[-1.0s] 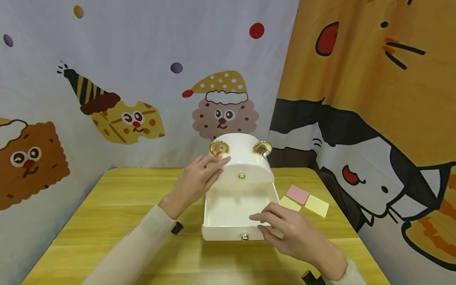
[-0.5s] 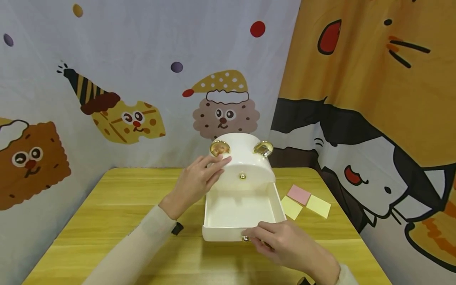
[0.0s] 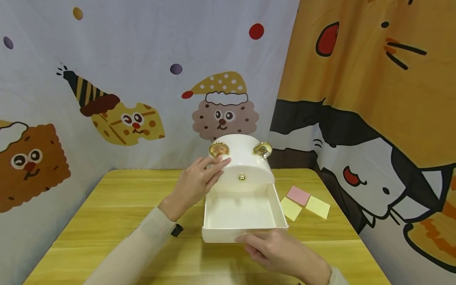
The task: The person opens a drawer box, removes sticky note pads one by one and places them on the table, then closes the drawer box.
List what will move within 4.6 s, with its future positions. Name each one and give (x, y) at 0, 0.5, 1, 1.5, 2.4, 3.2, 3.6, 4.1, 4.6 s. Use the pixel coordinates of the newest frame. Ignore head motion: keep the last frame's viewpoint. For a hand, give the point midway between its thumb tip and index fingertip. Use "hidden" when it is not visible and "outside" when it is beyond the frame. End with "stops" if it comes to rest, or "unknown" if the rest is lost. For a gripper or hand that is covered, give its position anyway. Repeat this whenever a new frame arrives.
white rectangular drawer with gold knob: (243, 219) (243, 220) (243, 219) (243, 214) (242, 203) (240, 196) stops
right hand: (243, 247) (245, 249) (246, 246) (244, 236) (243, 220) (239, 207) (238, 202) (237, 199) (237, 199)

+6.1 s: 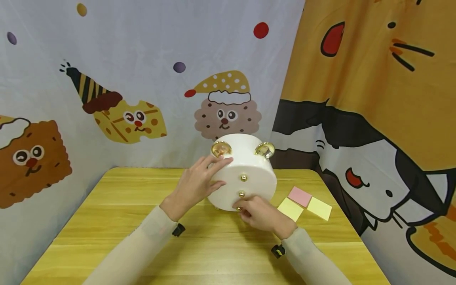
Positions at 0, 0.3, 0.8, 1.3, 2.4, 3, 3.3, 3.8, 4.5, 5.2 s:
white curved drawer with gold knob: (239, 207) (239, 207) (239, 207) (240, 207) (240, 209) (240, 213) (241, 214) (241, 216) (242, 220) (243, 224)
right hand: (238, 212) (238, 212) (238, 212) (237, 212) (238, 222) (240, 228) (241, 232) (242, 235) (245, 241) (247, 249)

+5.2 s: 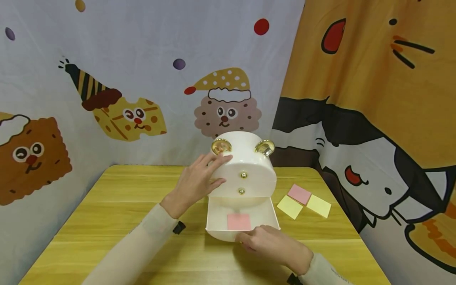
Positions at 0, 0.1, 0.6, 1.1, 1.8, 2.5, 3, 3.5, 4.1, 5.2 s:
right hand: (246, 246) (246, 247) (247, 251) (247, 254) (246, 259) (244, 245) (244, 233) (243, 224) (239, 222) (233, 228)

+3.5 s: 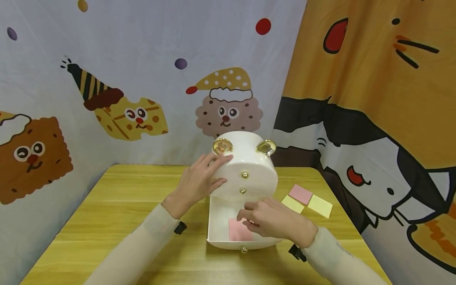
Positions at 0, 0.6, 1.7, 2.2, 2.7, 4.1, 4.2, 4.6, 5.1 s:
right hand: (245, 224) (241, 222) (235, 229) (235, 232) (236, 232) (236, 229) stops

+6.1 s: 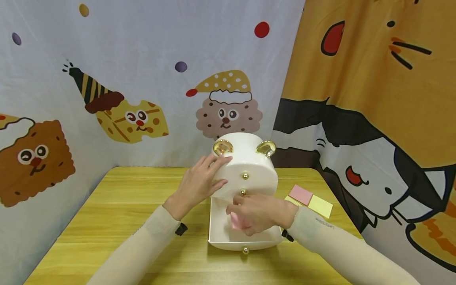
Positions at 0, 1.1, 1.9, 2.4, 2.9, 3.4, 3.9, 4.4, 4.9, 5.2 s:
pink sticky note pad: (241, 221) (247, 213) (256, 211) (261, 209) (265, 208) (269, 208) (274, 207) (278, 206) (283, 206) (286, 206)
right hand: (238, 224) (243, 217) (252, 214) (257, 212) (261, 210) (265, 210) (270, 210) (274, 208) (280, 208) (283, 209)

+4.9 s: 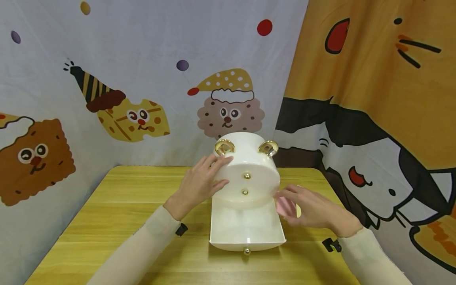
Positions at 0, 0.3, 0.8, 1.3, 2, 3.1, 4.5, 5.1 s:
pink sticky note pad: (286, 207) (288, 207) (295, 208) (299, 210) (305, 213) (311, 218) stops
right hand: (282, 209) (285, 210) (291, 212) (297, 212) (302, 217) (307, 221) (311, 220) (309, 216)

